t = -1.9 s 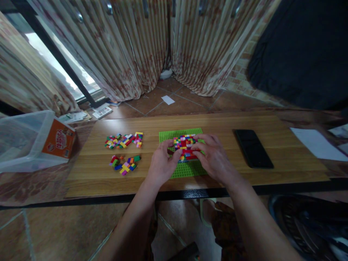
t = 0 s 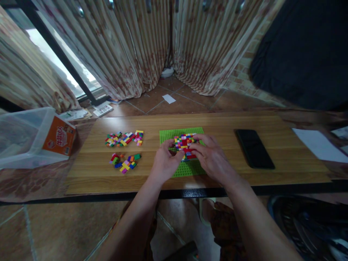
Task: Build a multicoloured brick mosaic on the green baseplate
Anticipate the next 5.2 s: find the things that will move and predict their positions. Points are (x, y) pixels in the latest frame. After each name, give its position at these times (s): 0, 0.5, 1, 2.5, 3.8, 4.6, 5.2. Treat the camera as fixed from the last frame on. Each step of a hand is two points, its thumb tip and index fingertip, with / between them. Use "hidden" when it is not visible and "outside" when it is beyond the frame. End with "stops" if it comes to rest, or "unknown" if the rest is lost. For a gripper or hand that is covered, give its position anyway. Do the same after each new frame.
left hand: (182, 150)/(178, 142) (182, 152)/(179, 142) (181, 152)/(177, 141) (192, 152)/(195, 151) (189, 152)/(194, 147) (185, 147)/(176, 135) (185, 148)/(176, 135)
right hand: (194, 150)/(187, 150) (196, 152)/(191, 154) (193, 152)/(189, 153) (198, 144)/(196, 144) (194, 146)/(194, 143) (193, 146)/(195, 139) (193, 146)/(193, 138)

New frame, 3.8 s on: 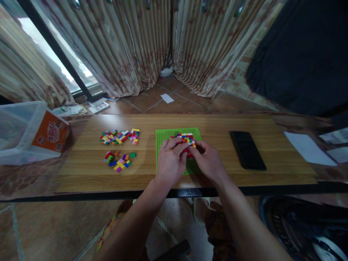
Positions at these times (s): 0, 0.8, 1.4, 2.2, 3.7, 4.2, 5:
small yellow brick: hidden hidden hidden (137, 131) (182, 143) (187, 147) (199, 142)
left hand: (185, 152)/(189, 147) (180, 147)/(173, 134) (181, 148)/(172, 134) (139, 134)/(138, 130) (182, 144)/(181, 143) (188, 147)/(185, 145) (144, 145)/(147, 145)
right hand: (190, 146)/(189, 144) (189, 146)/(191, 139) (188, 146)/(189, 139) (207, 136)/(202, 139) (185, 146)/(184, 141) (187, 148)/(187, 145) (200, 143)/(198, 142)

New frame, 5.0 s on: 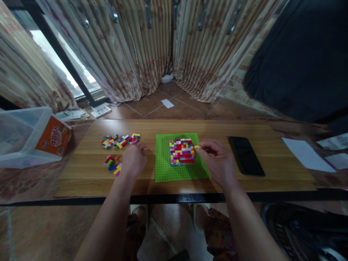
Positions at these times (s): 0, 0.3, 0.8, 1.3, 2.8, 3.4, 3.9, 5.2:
small yellow brick: (197, 147) (192, 149) (191, 146) (187, 151) (184, 152) (181, 153) hidden hidden
left hand: (144, 150)/(147, 150) (148, 147)/(151, 144) (168, 151)/(172, 147) (182, 157)/(186, 154) (180, 155)/(185, 155) (176, 154)/(180, 152) (179, 157)/(185, 153) (179, 149)/(184, 148)
right hand: (198, 148)/(197, 147) (193, 150)/(191, 150) (193, 149)/(193, 148) (189, 152)/(189, 152) (187, 151)/(185, 151) (187, 151)/(185, 153) (188, 153)/(186, 155) (200, 143)/(195, 142)

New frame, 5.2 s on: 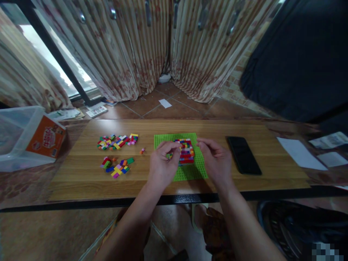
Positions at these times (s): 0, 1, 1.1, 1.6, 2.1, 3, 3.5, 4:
left hand: (179, 149)/(184, 148) (187, 152)/(194, 147) (187, 151)/(195, 147) (186, 150)/(191, 142) (185, 152)/(192, 148) (182, 152)/(191, 149) (168, 149)/(164, 143) (171, 151)/(173, 141)
right hand: (200, 144)/(194, 142) (201, 145)/(197, 145) (201, 146)/(196, 145) (194, 150)/(190, 147) (191, 150)/(189, 146) (190, 149)/(187, 147) (201, 146)/(196, 147) (196, 150)/(193, 151)

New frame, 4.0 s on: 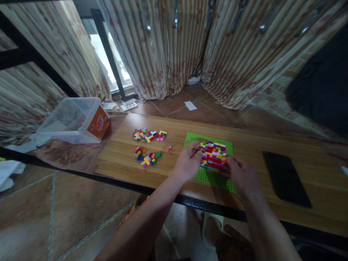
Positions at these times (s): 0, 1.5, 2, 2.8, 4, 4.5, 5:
left hand: (199, 153)/(202, 144) (219, 156)/(219, 157) (221, 157)/(222, 161) (214, 169)/(221, 157) (215, 167)/(221, 159) stops

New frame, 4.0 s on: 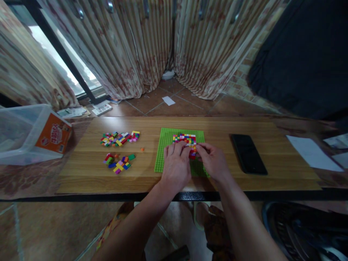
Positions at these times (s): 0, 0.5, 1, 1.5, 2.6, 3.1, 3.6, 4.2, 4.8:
small orange brick: (143, 149) (143, 149) (143, 149) (143, 149) (156, 146) hidden hidden hidden hidden
left hand: (188, 159)/(192, 150) (187, 159)/(191, 149) (188, 158)/(192, 149) (189, 159)/(193, 151) (158, 148)/(161, 149) (188, 148)/(189, 148) (190, 148)/(190, 151) (190, 158)/(193, 149) (176, 155)/(181, 142)

